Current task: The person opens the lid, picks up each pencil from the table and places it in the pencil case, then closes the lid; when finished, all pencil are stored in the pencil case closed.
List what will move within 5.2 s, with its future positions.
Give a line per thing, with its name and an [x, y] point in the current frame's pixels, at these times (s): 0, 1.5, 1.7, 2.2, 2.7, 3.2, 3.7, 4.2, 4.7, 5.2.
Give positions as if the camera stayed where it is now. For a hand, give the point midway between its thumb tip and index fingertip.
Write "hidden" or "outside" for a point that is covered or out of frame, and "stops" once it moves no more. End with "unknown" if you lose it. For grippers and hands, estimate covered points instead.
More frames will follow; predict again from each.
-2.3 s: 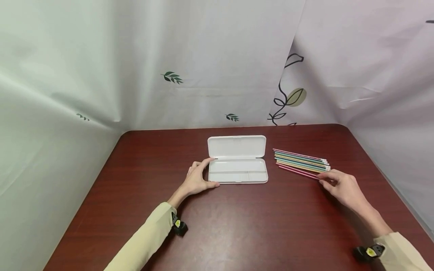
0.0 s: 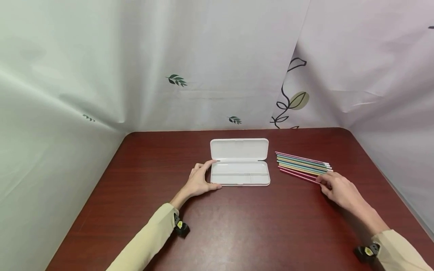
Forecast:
red pencil: [308, 179] [253, 170] [247, 170] [240, 171] stops
right hand: [319, 186] [262, 173] [256, 173] [249, 173] [248, 173] [248, 173] [279, 172] [315, 181] [323, 183] [321, 184]

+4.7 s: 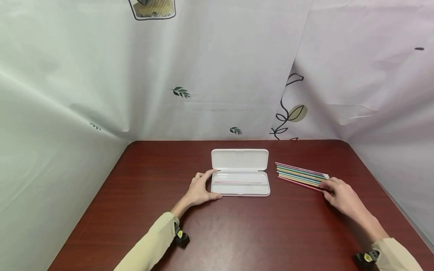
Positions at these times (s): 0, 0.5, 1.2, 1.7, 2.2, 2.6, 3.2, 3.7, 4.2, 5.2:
red pencil: [307, 186] [307, 186] [302, 184] [287, 181] [270, 179] [259, 178] [245, 178] [241, 179] stops
right hand: [321, 193] [320, 193] [316, 191] [300, 187] [283, 183] [271, 182] [257, 181] [253, 181] [251, 182] [277, 181]

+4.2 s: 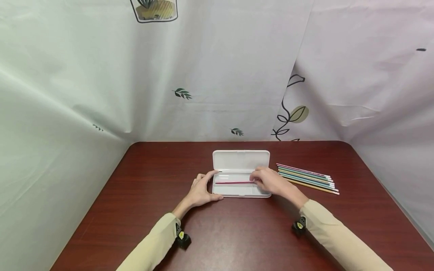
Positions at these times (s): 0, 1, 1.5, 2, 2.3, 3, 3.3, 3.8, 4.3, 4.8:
yellow pencil: [309, 186] [309, 186] [309, 186] [309, 186] [309, 186] [309, 186] [309, 187] [308, 186] [302, 185] [289, 183]
right hand: [252, 183] [278, 182] [308, 189] [317, 190] [318, 191] [319, 191] [318, 192] [317, 193] [311, 191] [300, 188]

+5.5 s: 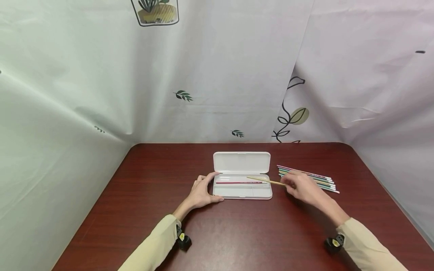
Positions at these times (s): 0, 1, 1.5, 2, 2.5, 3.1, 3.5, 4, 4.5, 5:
yellow pencil: [273, 182] [255, 181] [245, 181] [241, 183] stops
right hand: [283, 187] [263, 184] [253, 184] [250, 185] [249, 185] [289, 181] [312, 188] [320, 189] stops

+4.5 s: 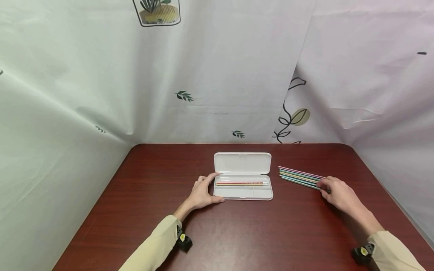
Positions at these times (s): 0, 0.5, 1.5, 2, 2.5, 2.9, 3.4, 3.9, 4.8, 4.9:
teal pencil: [311, 185] [310, 186] [301, 185] [291, 184] [277, 182] [264, 182] [253, 183] [245, 184] stops
right hand: [320, 192] [319, 193] [311, 191] [302, 189] [287, 187] [274, 185] [263, 186] [254, 186] [258, 184] [265, 182]

